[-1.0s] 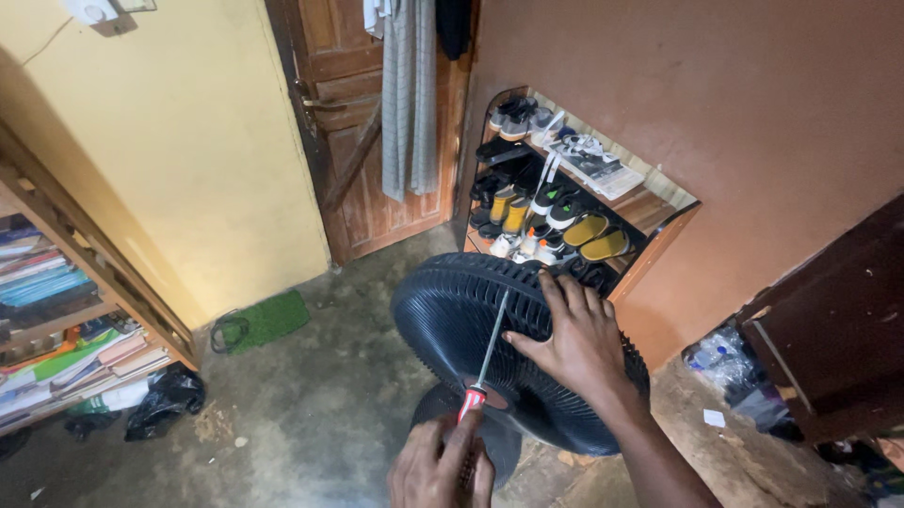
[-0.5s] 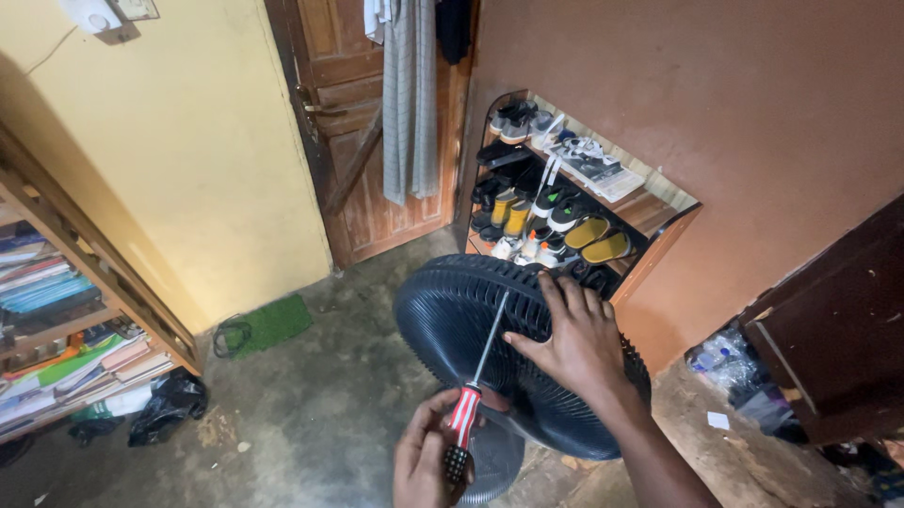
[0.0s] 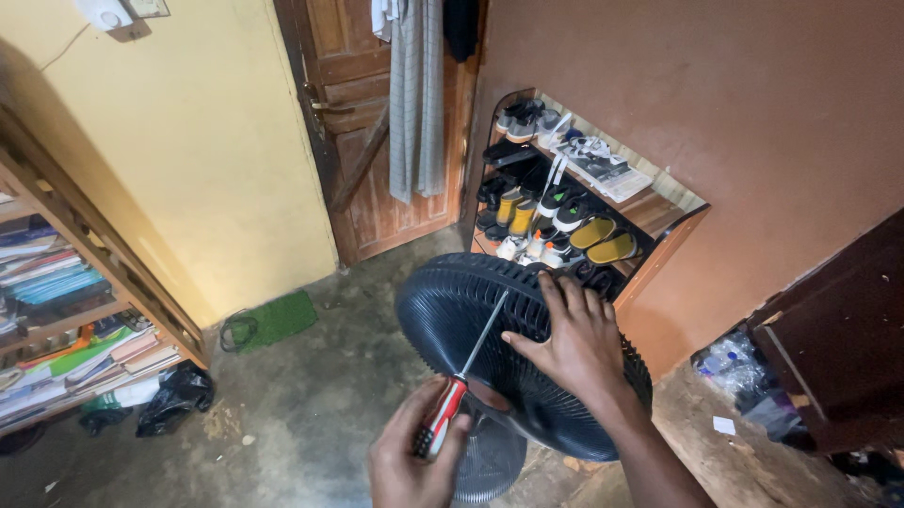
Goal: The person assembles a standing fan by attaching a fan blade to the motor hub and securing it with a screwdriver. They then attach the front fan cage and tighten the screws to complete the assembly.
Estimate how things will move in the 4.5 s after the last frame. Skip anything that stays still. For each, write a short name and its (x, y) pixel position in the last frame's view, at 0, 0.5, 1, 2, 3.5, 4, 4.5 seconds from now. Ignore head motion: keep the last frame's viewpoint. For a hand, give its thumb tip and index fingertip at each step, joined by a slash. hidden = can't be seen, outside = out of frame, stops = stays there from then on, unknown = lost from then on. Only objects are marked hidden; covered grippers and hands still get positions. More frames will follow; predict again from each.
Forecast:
screwdriver with stars-and-stripes handle: (458, 385) (465, 397) (458, 390) (462, 386) (341, 335) (392, 336) (389, 348)
left hand: (446, 425)/(440, 385) (447, 416)/(476, 391) (444, 410)/(452, 373) (456, 423)/(459, 364) (365, 347)/(360, 327) (408, 349)/(408, 336) (411, 360)/(407, 341)
right hand: (508, 339)/(549, 272) (506, 340)/(546, 273) (506, 339)/(546, 273) (508, 339)/(550, 274) (527, 350)/(573, 292) (672, 418)/(660, 391) (687, 435)/(660, 403)

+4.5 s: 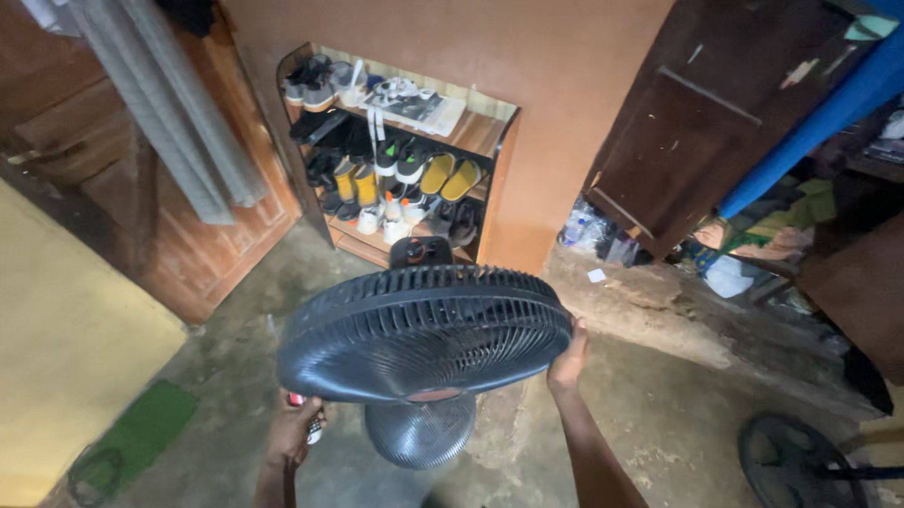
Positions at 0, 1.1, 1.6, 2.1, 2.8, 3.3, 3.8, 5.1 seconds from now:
screwdriver with stars-and-stripes handle: (295, 399) (345, 434) (346, 431) (354, 438) (358, 438) (361, 439) (347, 430) (288, 403)
black standing fan: (427, 343) (438, 354) (432, 344) (441, 350) (444, 351) (442, 351) (441, 349) (430, 338)
left hand: (325, 397)/(310, 379) (353, 408)/(344, 404) (353, 409)/(345, 403) (360, 416)/(354, 410) (358, 412)/(354, 409) (353, 410)/(349, 412) (350, 411)/(345, 402) (309, 405)/(303, 393)
right hand: (586, 321)/(557, 305) (559, 350)/(542, 327) (536, 359)/(526, 331) (501, 368)/(476, 337) (482, 371)/(449, 357) (483, 368)/(452, 353) (530, 358)/(517, 334) (559, 338)/(541, 328)

